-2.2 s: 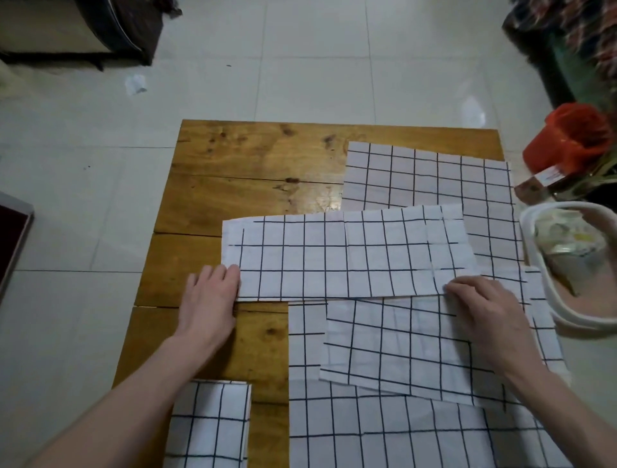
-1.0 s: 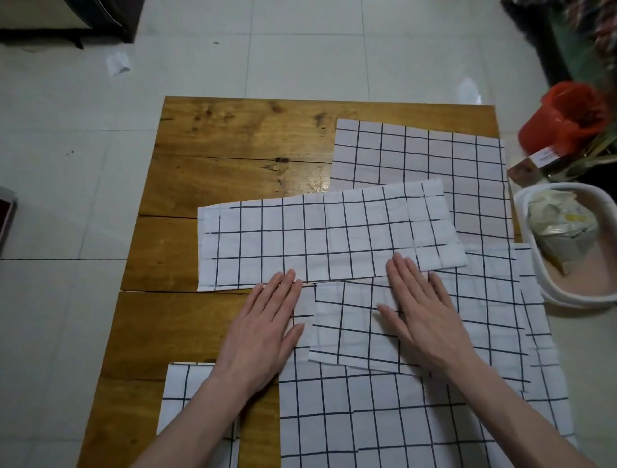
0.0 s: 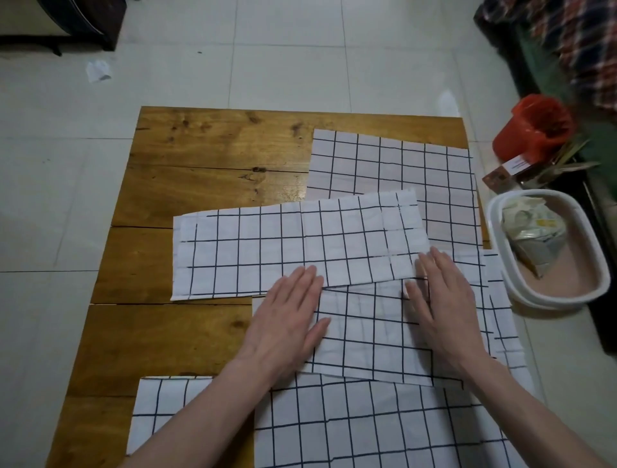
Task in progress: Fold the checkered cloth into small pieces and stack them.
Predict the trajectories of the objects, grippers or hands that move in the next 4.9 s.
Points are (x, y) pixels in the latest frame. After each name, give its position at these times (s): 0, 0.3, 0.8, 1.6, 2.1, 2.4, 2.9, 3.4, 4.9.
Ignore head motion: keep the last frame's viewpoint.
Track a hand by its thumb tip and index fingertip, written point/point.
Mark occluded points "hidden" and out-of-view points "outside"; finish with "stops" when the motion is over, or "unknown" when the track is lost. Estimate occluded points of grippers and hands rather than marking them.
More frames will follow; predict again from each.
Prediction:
white checkered cloth: (303, 247) (301, 249) (303, 249) (320, 255) (270, 245) (259, 250) (254, 258) (255, 257) (258, 253)
left hand: (325, 315)/(313, 279) (335, 317)/(326, 279) (333, 319)/(326, 279) (333, 325)/(321, 289) (236, 301)/(221, 277) (213, 305)/(203, 276) (200, 310)/(200, 276) (189, 320)/(190, 289) (227, 333)/(226, 295)
right hand: (411, 282)/(421, 256) (414, 270)/(439, 254) (409, 268)/(432, 252) (427, 244)/(427, 272) (277, 255)/(273, 238) (219, 269)/(216, 258) (203, 292)/(203, 280) (301, 293)/(297, 267) (304, 330)/(315, 286)

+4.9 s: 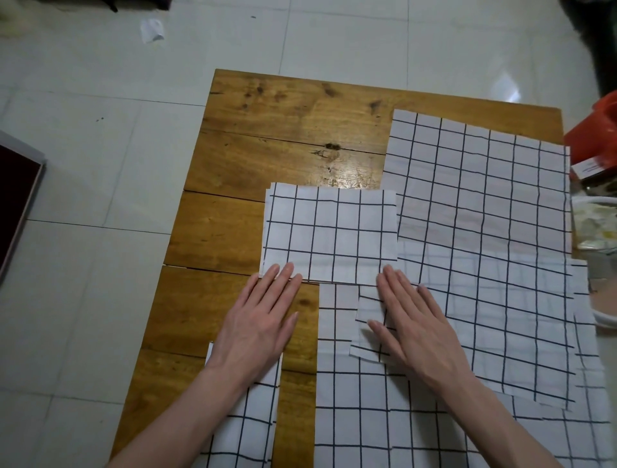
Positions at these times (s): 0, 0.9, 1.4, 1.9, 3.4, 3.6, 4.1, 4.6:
white checkered cloth: (331, 234) (346, 225) (333, 227) (332, 223) (348, 236) (350, 249) (350, 265) (354, 264)
left hand: (294, 310)/(294, 273) (334, 321)/(334, 286) (303, 320)/(300, 284) (330, 332)/(322, 283) (295, 306)/(306, 275) (297, 321)/(310, 289) (295, 314)/(309, 284) (301, 296)/(307, 276)
right hand: (374, 317)/(384, 274) (347, 316)/(350, 296) (366, 309)/(367, 279) (346, 317)/(348, 274) (388, 291)/(379, 285) (404, 314)/(389, 281) (413, 315)/(385, 290) (412, 306)/(387, 278)

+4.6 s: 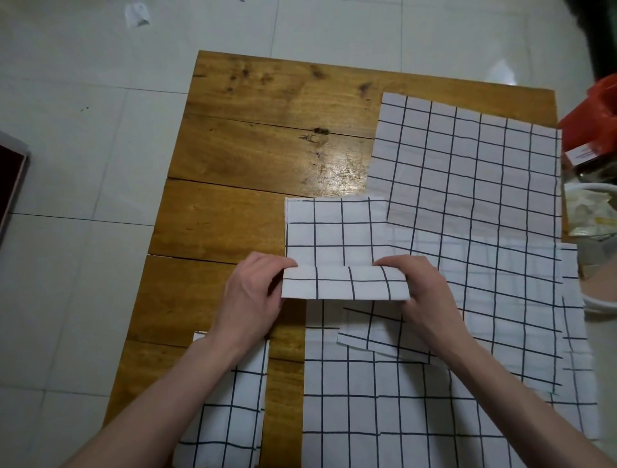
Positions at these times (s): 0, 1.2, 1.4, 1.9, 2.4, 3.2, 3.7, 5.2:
white checkered cloth: (342, 251) (333, 226) (334, 223) (336, 223) (335, 224) (334, 223) (333, 222) (329, 226)
left hand: (289, 284)/(294, 263) (291, 229)/(282, 237) (298, 243)/(292, 232) (322, 307)/(311, 260) (323, 298)/(310, 259) (324, 288)/(309, 256) (318, 226)/(309, 190) (317, 241)/(280, 205)
right hand: (402, 292)/(376, 264) (380, 219)/(387, 230) (386, 230)/(386, 222) (329, 295)/(330, 258) (334, 291)/(342, 252) (366, 271)/(376, 245) (327, 223)/(327, 194) (339, 205)/(344, 193)

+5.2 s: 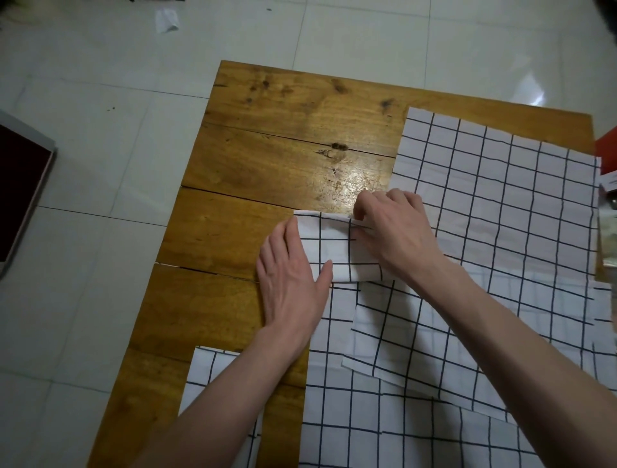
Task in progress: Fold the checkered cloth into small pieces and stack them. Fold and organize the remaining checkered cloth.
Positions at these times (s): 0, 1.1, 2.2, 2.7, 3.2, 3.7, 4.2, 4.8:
white checkered cloth: (342, 247) (327, 332) (319, 446) (285, 438) (292, 443) (288, 440) stops
small folded checkered cloth: (207, 381) (207, 381) (207, 381) (196, 391) (190, 405) stops
left hand: (328, 261)/(293, 221) (287, 324)/(291, 319) (283, 437)/(282, 418) (248, 428)/(245, 407) (249, 437)/(250, 412) (244, 464)/(245, 437) outside unknown
right hand: (354, 225)/(360, 213) (355, 341)/(359, 340) (344, 464)/outside (317, 455)/outside (325, 461)/outside outside/(358, 458) outside unknown

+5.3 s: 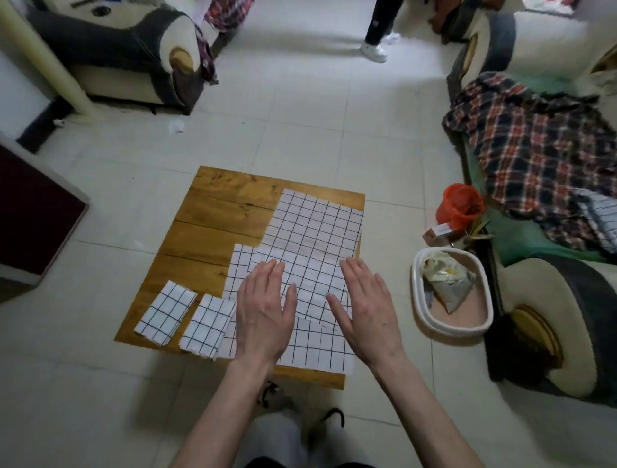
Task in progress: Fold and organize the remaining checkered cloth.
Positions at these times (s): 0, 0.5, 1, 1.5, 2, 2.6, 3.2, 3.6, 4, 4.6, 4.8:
white checkered cloth: (308, 256) (308, 256) (308, 256) (308, 256) (308, 256) (309, 254) (312, 248) (297, 237) (275, 224) (287, 249) (288, 248)
left hand: (290, 285)/(278, 266) (274, 251)/(259, 241) (291, 224)/(274, 224) (320, 243)/(303, 247) (312, 253)/(298, 256) (309, 273)/(295, 271) (307, 276)/(306, 279) (276, 265)/(266, 267) (275, 270)/(267, 268) (300, 297)/(291, 287) (303, 287)/(294, 286)
right hand: (332, 294)/(345, 262) (312, 240)/(312, 212) (318, 205)/(304, 187) (340, 210)/(320, 199) (325, 215)/(309, 207) (323, 234)/(307, 229) (320, 220)/(314, 222) (297, 201)/(294, 200) (299, 198)/(293, 198) (321, 221)/(311, 221) (320, 220)/(311, 221)

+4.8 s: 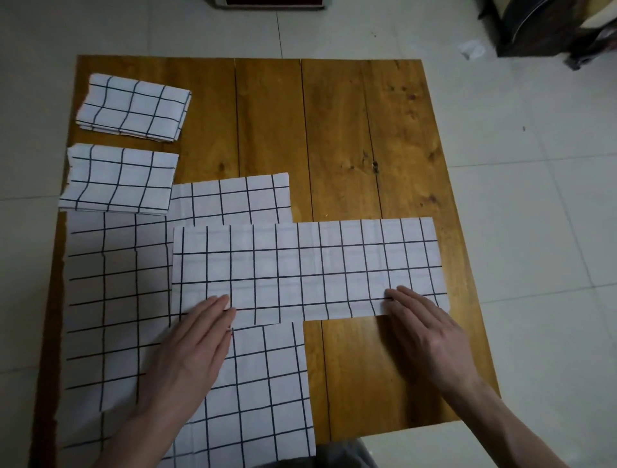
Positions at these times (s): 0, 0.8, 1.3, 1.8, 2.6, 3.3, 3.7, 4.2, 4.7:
left hand: (227, 333)/(231, 311) (287, 361)/(275, 313) (287, 366)/(267, 315) (286, 367)/(267, 315) (298, 373)/(284, 322) (215, 379)/(196, 336) (219, 377)/(195, 335) (309, 347)/(295, 304) (340, 349)/(328, 306)
right hand: (395, 322)/(388, 300) (289, 365)/(296, 314) (336, 358)/(343, 306) (410, 331)/(428, 292) (297, 369)/(301, 318) (282, 373)/(291, 317) (281, 369)/(290, 315) (330, 337)/(327, 297) (429, 302)/(458, 285)

